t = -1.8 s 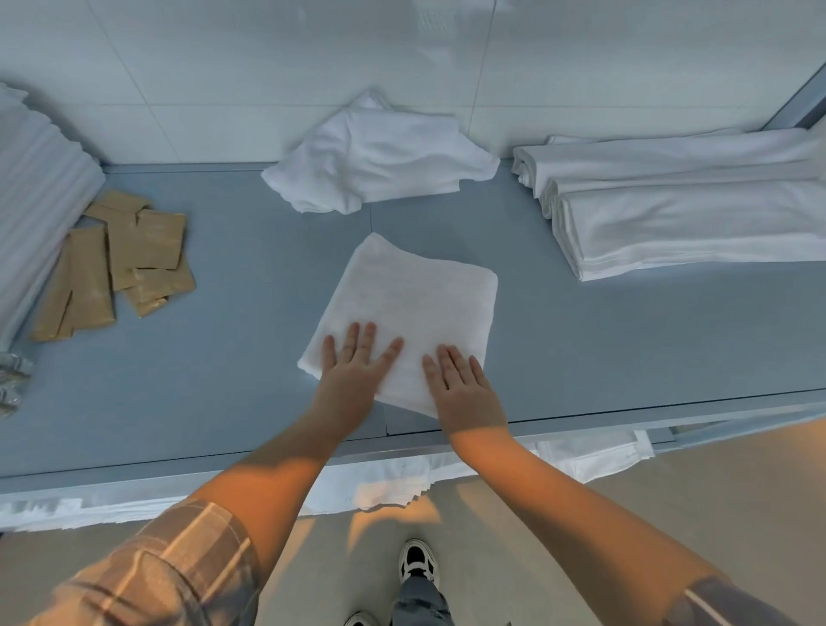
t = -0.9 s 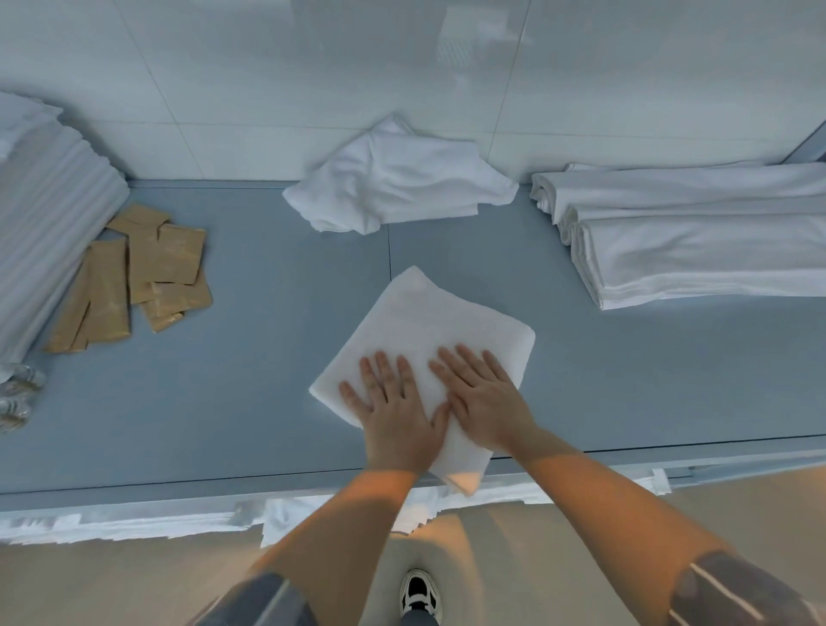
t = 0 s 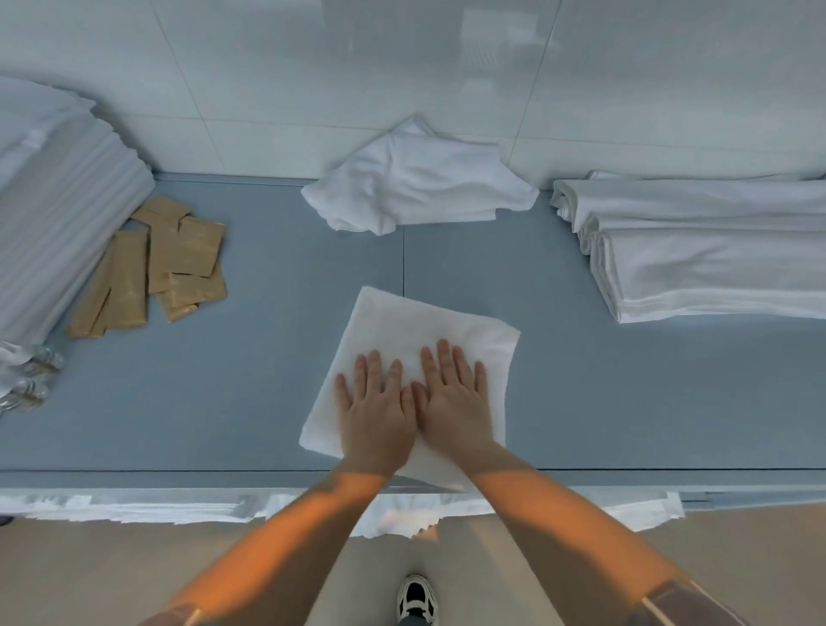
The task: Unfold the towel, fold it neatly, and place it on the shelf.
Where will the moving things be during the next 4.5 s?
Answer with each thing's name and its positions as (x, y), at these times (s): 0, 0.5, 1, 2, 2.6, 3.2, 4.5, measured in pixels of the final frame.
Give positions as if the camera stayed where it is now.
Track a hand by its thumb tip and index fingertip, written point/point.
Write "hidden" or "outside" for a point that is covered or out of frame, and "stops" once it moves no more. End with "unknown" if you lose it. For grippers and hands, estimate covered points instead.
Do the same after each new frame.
white towel: (416, 385) (412, 384) (414, 372) (407, 368) (405, 365) (397, 377) (446, 412)
left hand: (405, 383)/(395, 355) (409, 398)/(396, 359) (389, 367)/(387, 347) (319, 409)/(332, 381) (314, 423)/(349, 375) (358, 387)/(345, 353) (423, 403)/(406, 351)
right hand: (418, 381)/(426, 347) (460, 339)/(461, 305) (418, 369)/(426, 334) (380, 424)/(377, 376) (424, 410)/(374, 372) (386, 400)/(377, 372) (454, 391)/(470, 353)

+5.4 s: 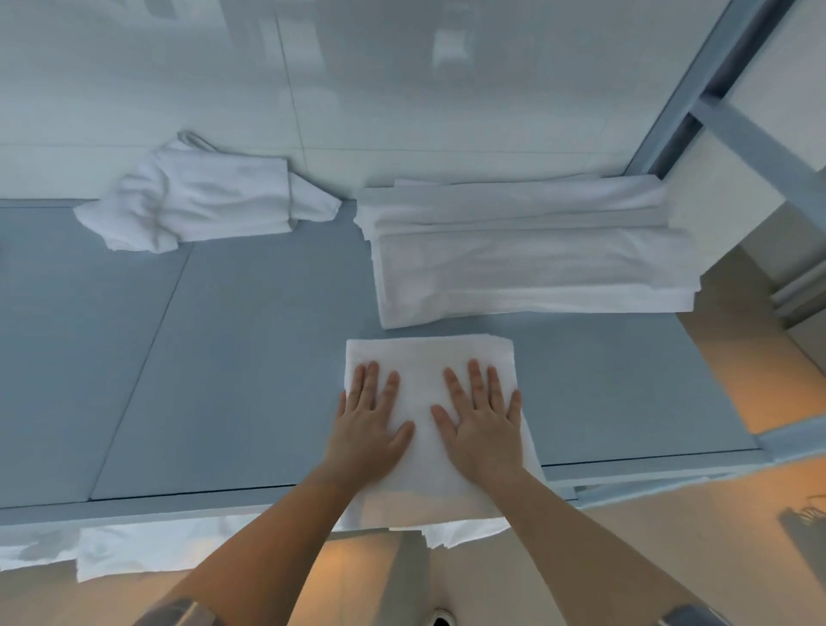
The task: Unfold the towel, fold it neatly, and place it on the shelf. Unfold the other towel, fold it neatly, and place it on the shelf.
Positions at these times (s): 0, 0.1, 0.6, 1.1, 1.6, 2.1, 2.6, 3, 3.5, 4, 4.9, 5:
white towel: (434, 426) (464, 424) (477, 422) (478, 420) (471, 421) (522, 415) (543, 406) (529, 405) stops
left hand: (409, 417)/(390, 366) (436, 415)/(418, 366) (508, 411)/(494, 368) (489, 396)/(472, 361) (447, 389)/(418, 345) (500, 383)/(467, 338) (507, 373)/(485, 332) (427, 390)/(398, 358) (221, 418)/(195, 387) (13, 390)/(11, 357) (156, 244)/(137, 208) (162, 247)/(150, 219)
right hand: (437, 406)/(451, 366) (472, 400)/(484, 361) (533, 345)/(535, 341) (539, 341)/(544, 326) (479, 368)/(488, 331) (515, 381)/(527, 344) (536, 379)/(546, 346) (486, 383)/(494, 351) (305, 408)/(317, 371) (100, 388)/(134, 357) (213, 245)/(214, 212) (216, 238)/(219, 214)

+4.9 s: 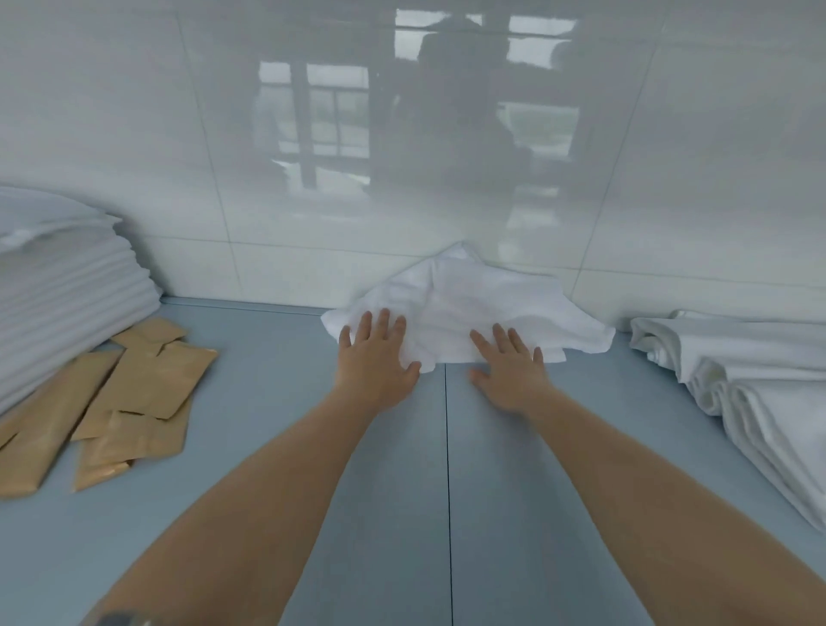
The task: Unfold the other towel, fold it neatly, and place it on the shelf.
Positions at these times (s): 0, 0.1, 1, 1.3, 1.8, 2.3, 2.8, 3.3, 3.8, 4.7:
white towel: (462, 310) (462, 312) (485, 459) (529, 591) outside outside outside outside hidden hidden
left hand: (415, 360)/(399, 315) (413, 364)/(398, 330) (386, 546)/(383, 496) outside outside outside outside outside/(802, 595) unknown
right hand: (473, 367)/(474, 328) (473, 360)/(473, 331) (525, 528)/(502, 493) outside outside outside/(741, 618) outside/(807, 609) outside unknown

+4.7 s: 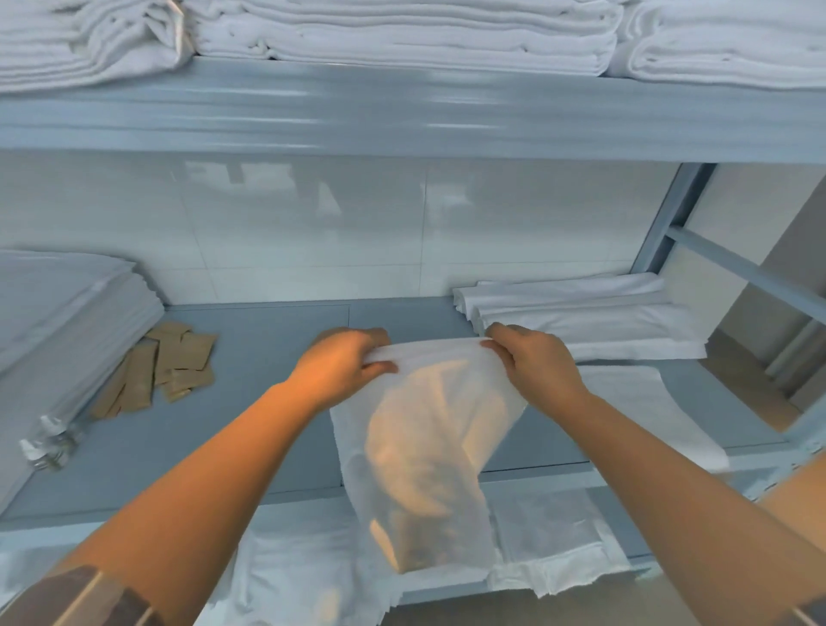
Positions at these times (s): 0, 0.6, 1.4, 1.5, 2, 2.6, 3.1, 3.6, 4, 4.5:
white towel: (423, 441) (480, 453) (469, 453) (471, 448) (464, 470) (424, 475) (425, 499) (378, 459) (375, 494) (385, 520)
left hand: (397, 363)/(382, 356) (389, 363)/(379, 365) (387, 370)/(373, 378) (372, 373)/(364, 382) (412, 353)/(411, 338) (371, 312)/(363, 326) (434, 405)/(419, 402) (340, 314)/(335, 340) (369, 362)/(368, 343) (376, 385)/(388, 376)
right hand: (492, 340)/(490, 341) (575, 332)/(577, 334) (507, 331)/(516, 336) (518, 333)/(526, 336) (468, 359)/(478, 362) (463, 414)/(478, 432) (411, 375)/(428, 390) (463, 402)/(483, 421) (422, 392)/(416, 384) (406, 401)/(391, 394)

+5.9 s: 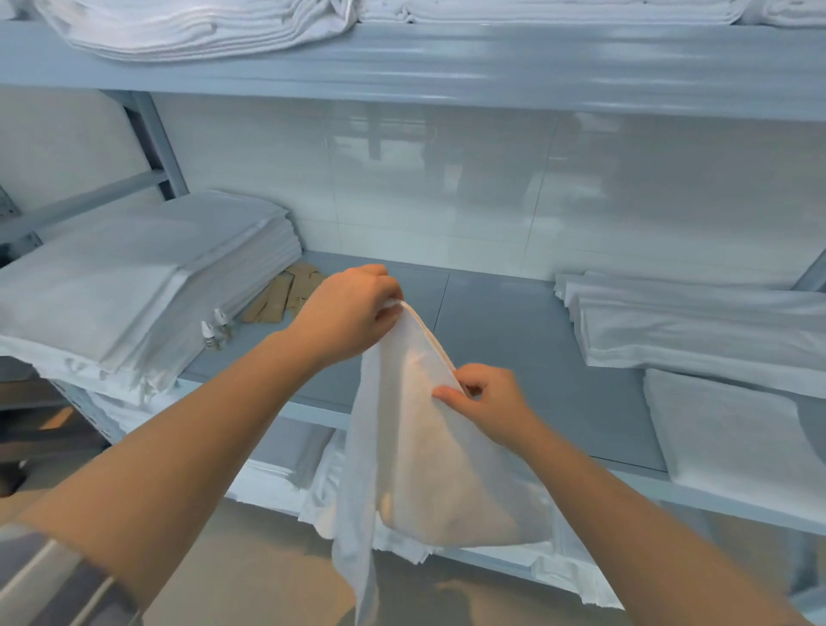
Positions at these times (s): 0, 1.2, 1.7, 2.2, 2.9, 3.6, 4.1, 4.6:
white towel: (423, 452) (405, 406) (378, 434) (318, 447) (263, 476) (413, 366) (420, 356) (424, 342)
left hand: (396, 300)/(398, 297) (291, 238)/(291, 236) (233, 295)/(235, 296) (237, 310)/(241, 311) (253, 337)/(257, 340) (344, 302)/(347, 301) (377, 309)/(369, 295) (426, 323)/(420, 306)
right hand: (435, 389)/(456, 404) (490, 476)/(500, 481) (547, 410)/(571, 412) (611, 407)/(606, 401) (600, 406)/(601, 419) (562, 333)/(556, 330) (521, 338)/(534, 317) (476, 327)/(487, 315)

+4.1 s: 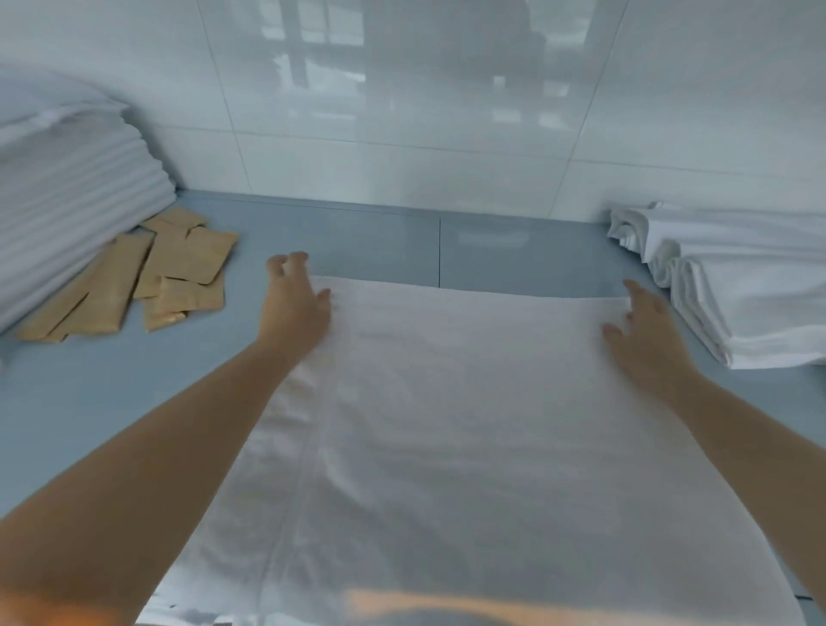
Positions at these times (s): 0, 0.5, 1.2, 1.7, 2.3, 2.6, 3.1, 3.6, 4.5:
white towel: (471, 432) (463, 378) (453, 328) (449, 320) (457, 372) stops
left hand: (325, 289)/(307, 262) (425, 310)/(406, 276) (415, 271)/(406, 244) (458, 315)/(452, 279) (428, 360)/(422, 320) (338, 374)/(324, 333) (449, 396)/(438, 345) (309, 401)/(300, 354) (410, 466)/(383, 400)
right hand: (605, 325)/(623, 284) (517, 311)/(528, 286) (544, 276)/(556, 257) (476, 298)/(477, 272) (465, 352)/(466, 320) (576, 386)/(586, 352) (467, 383)/(474, 343) (543, 409)/(557, 368) (648, 482)/(713, 464)

